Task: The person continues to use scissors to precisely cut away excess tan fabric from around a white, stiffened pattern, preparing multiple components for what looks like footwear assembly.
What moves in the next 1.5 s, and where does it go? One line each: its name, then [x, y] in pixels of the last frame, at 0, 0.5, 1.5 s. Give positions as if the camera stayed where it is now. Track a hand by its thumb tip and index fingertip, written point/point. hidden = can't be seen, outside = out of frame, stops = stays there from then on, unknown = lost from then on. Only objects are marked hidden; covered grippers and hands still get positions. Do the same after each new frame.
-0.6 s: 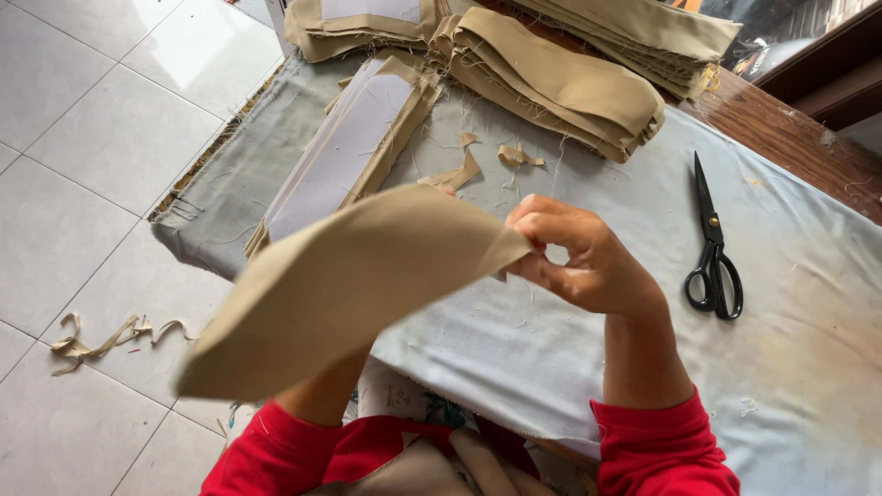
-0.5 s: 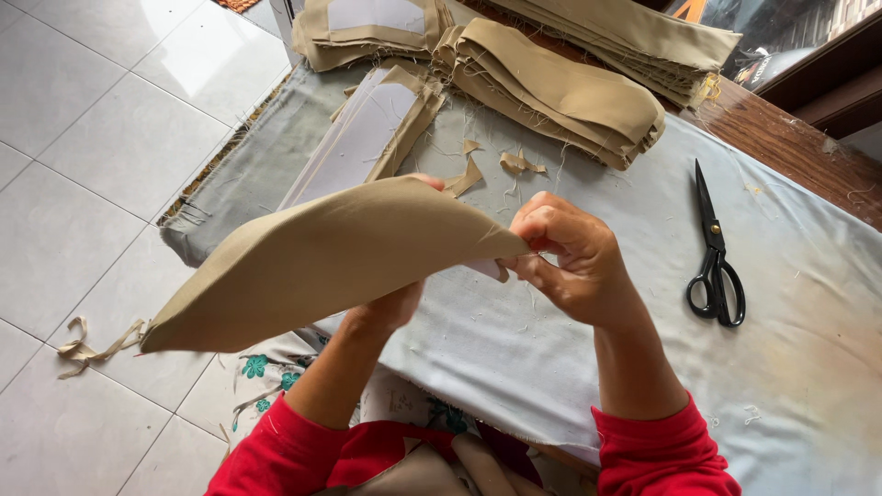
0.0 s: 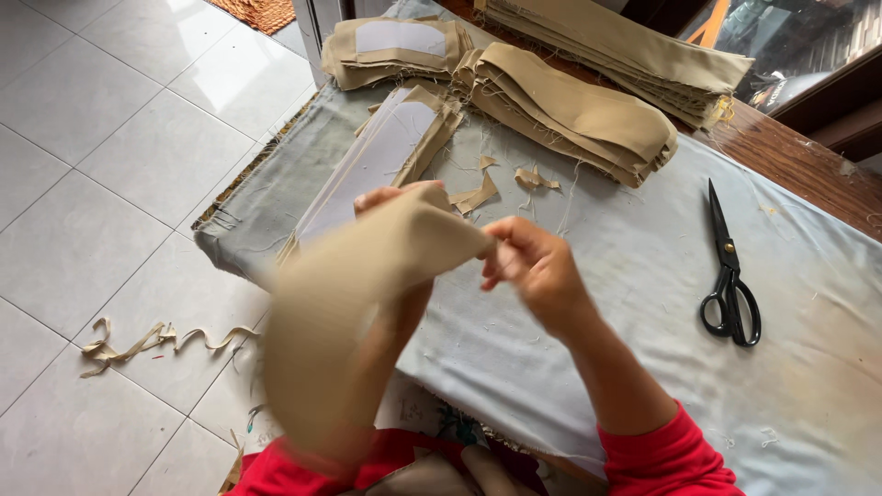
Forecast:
tan fabric piece: [351, 282] [440, 290] [479, 300]
left hand: [418, 216]/[404, 207] [394, 220]/[381, 215] [434, 285]/[425, 272]
right hand: [485, 257]/[477, 251] [454, 307]/[446, 307] [532, 300]/[540, 315]

